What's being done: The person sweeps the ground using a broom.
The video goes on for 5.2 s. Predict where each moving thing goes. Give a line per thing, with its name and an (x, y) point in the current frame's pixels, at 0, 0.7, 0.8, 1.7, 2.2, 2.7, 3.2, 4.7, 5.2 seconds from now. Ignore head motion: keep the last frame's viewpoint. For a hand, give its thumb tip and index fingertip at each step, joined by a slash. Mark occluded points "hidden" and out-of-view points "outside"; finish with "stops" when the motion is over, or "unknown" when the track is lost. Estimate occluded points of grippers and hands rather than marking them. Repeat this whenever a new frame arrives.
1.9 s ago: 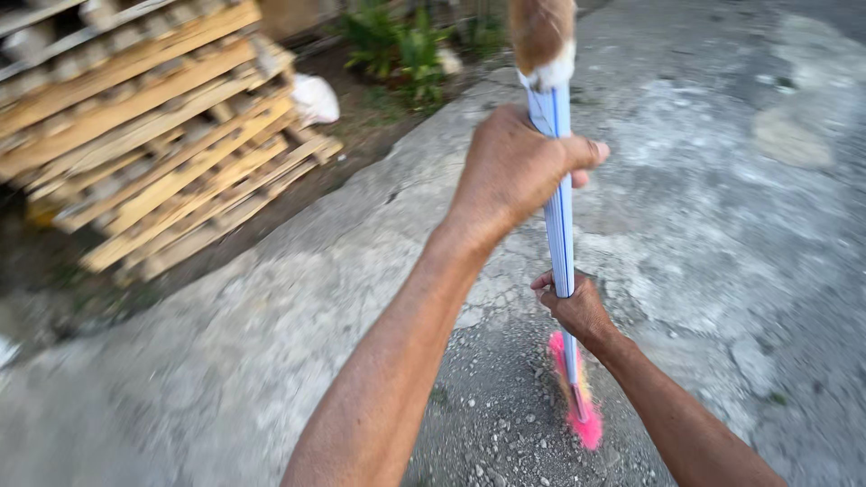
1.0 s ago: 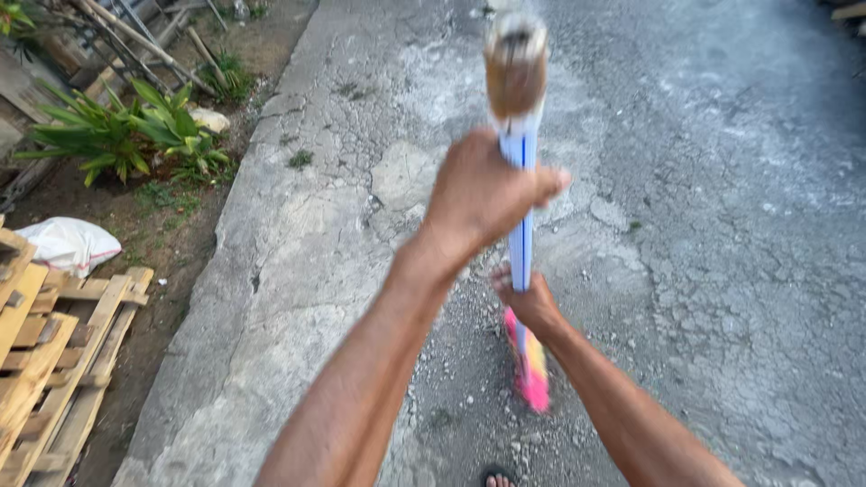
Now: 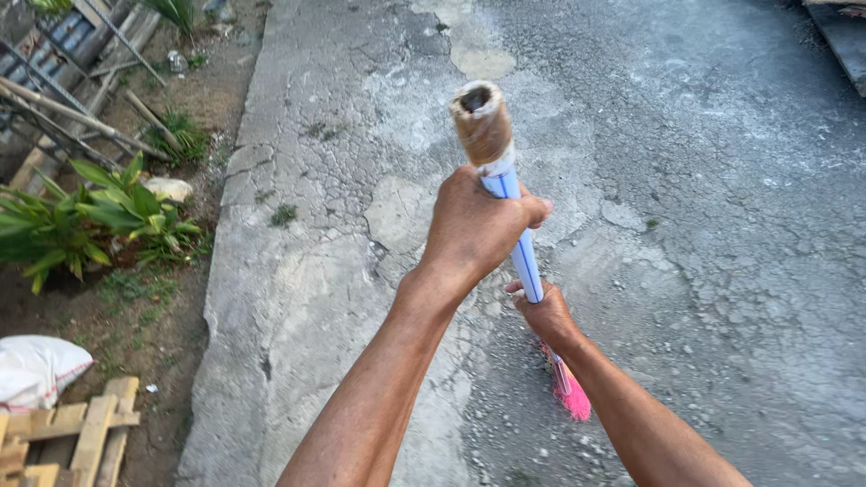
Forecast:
broom with blue striped handle and pink bristles: (530, 280) (606, 322) (625, 362) (484, 234) (492, 286) (453, 220) (480, 294) (464, 168) (483, 191)
left hand: (543, 208)/(532, 221) (608, 224)/(591, 240) (634, 278)/(613, 290) (473, 139)/(465, 145) (465, 194)/(457, 203) (426, 111)/(418, 126) (485, 179)/(481, 178) (452, 54)/(438, 70) (484, 66)/(483, 64)
right hand: (517, 297)/(511, 288) (606, 347)/(601, 337) (621, 383)/(615, 372) (494, 258)/(490, 249) (511, 319)/(508, 311) (473, 254)/(470, 245) (493, 327)/(492, 317) (464, 211)/(465, 206) (488, 226)/(489, 221)

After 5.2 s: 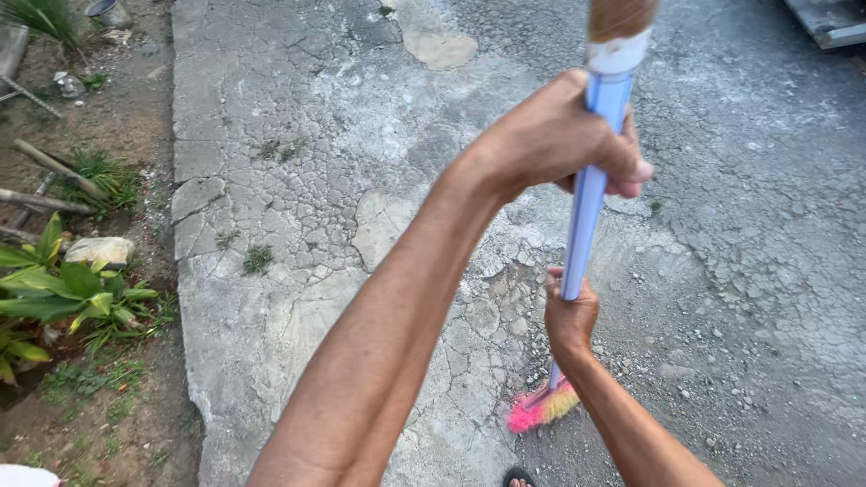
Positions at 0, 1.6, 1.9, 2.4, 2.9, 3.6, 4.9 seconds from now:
broom with blue striped handle and pink bristles: (575, 271) (486, 208) (395, 256) (289, 197) (495, 216) (574, 186) (402, 181)
right hand: (549, 282)/(547, 276) (466, 231)/(460, 221) (402, 272)/(400, 266) (330, 209)/(334, 202) (511, 230)/(516, 226) (570, 208)/(571, 201) (429, 211)/(432, 202)

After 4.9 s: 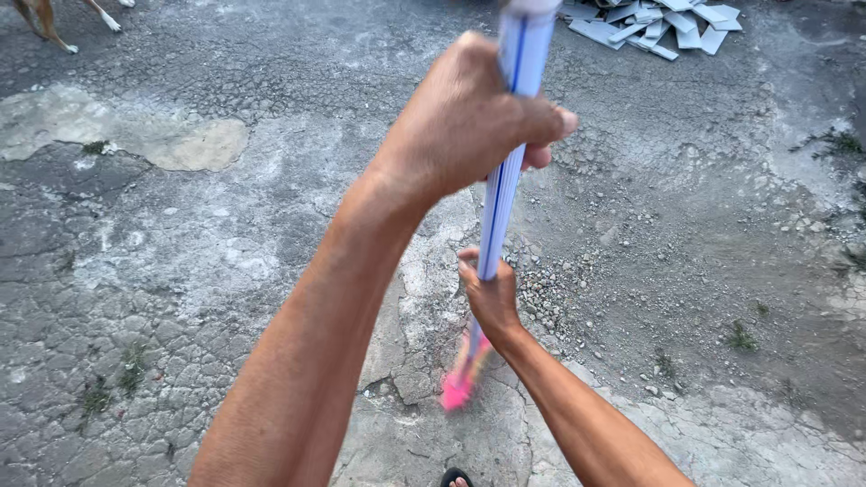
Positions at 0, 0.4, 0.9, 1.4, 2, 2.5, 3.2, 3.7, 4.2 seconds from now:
broom with blue striped handle and pink bristles: (490, 254) (449, 253) (345, 245) (367, 121) outside (520, 87) (545, 73) (562, 89) (409, 123)
left hand: (561, 111)/(541, 121) (444, 61)/(437, 88) (320, 111)/(314, 135) outside (653, 1)/(622, 14) outside outside outside outside
right hand: (464, 270)/(458, 261) (436, 268)/(432, 258) (344, 273)/(334, 267) (349, 178)/(341, 171) (514, 162)/(512, 156) (489, 131)/(488, 129) (509, 115)/(506, 111) (530, 132)/(527, 127) (400, 173)/(394, 165)

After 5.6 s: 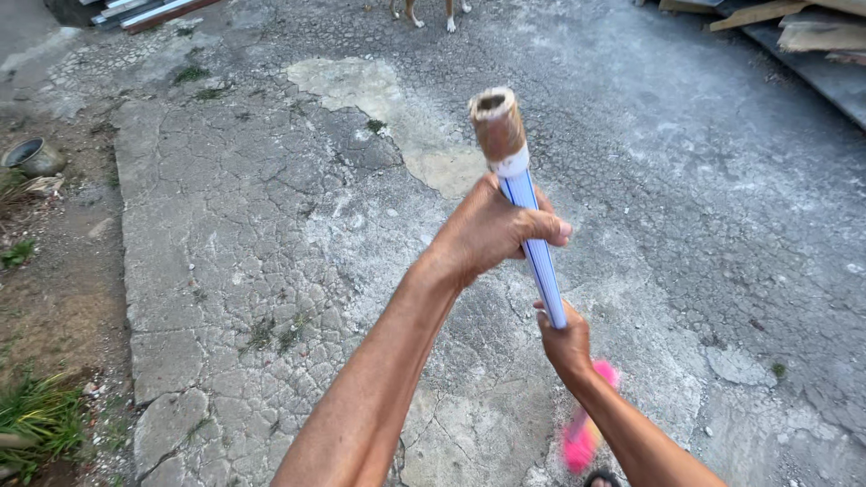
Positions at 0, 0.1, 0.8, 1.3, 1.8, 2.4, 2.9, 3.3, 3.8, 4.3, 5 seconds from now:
broom with blue striped handle and pink bristles: (552, 300) (539, 276) (692, 223) (677, 168) (815, 163) (761, 144) (747, 28) outside (863, 100) outside outside
left hand: (569, 228)/(558, 230) (584, 197)/(571, 201) (747, 98)/(724, 111) (861, 42)/(835, 53) outside (833, 42)/(815, 50) outside outside outside outside outside
right hand: (536, 314)/(532, 304) (513, 286)/(509, 277) (653, 254)/(648, 245) (604, 185)/(603, 172) (755, 207)/(750, 196) (711, 191)/(711, 189) (674, 95)/(669, 91) (811, 183)/(805, 179) (771, 149)/(767, 145) (833, 141)/(825, 138) (774, 114)/(771, 108)

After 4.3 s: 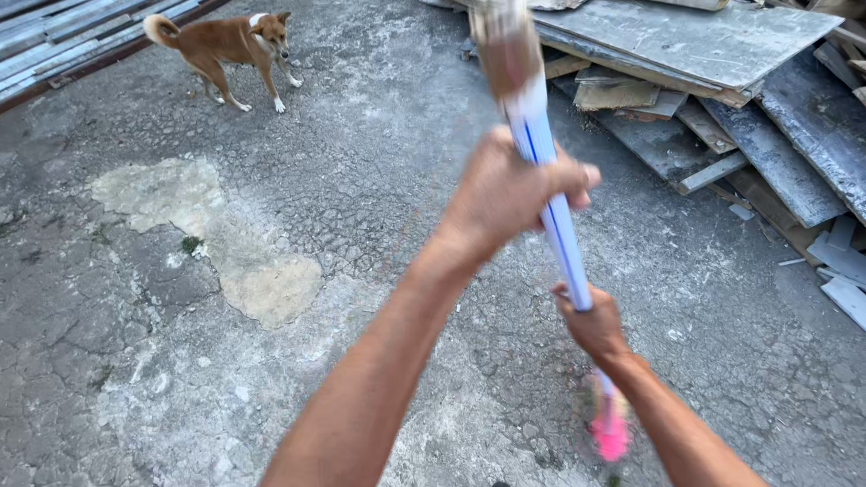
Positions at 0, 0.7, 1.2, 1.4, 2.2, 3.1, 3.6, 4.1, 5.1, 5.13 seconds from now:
broom with blue striped handle and pink bristles: (576, 284) (536, 252) (616, 249) (652, 265) (502, 125) outside (556, 86) (513, 82) (496, 76) (486, 75)
left hand: (585, 182)/(577, 197) (612, 160)/(602, 169) (639, 148)/(626, 164) (671, 200)/(654, 208) outside outside outside outside outside outside
right hand: (558, 301)/(554, 293) (498, 272)/(496, 264) (593, 271)/(587, 264) (635, 290)/(638, 284) (470, 175)/(468, 170) (451, 157)/(449, 147) (544, 138)/(538, 136) (483, 142)/(476, 138) (488, 131)/(483, 131) (480, 132)/(475, 132)

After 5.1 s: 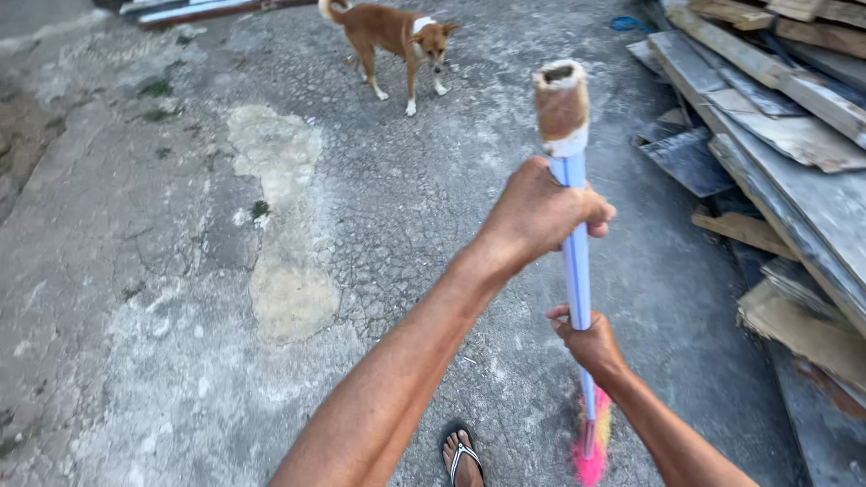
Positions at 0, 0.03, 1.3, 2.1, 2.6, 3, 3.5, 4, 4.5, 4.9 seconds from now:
broom with blue striped handle and pink bristles: (579, 300) (566, 291) (414, 158) (454, 139) (437, 72) (467, 128) (311, 163) (452, 466) (383, 348) (375, 339)
left hand: (604, 213)/(596, 223) (587, 199)/(581, 209) (442, 54)/(440, 65) (449, 32)/(448, 37) outside (446, 31)/(446, 37) outside/(275, 19) (354, 347)/(370, 391) (363, 303)/(362, 321) (327, 304)/(329, 335)
right hand: (554, 321)/(547, 317) (542, 315)/(537, 312) (402, 191)/(400, 177) (445, 189)/(442, 186) (425, 127)/(420, 124) (463, 173)/(460, 174) (300, 224)/(293, 224) outside (395, 380)/(392, 389) (380, 372)/(377, 384)

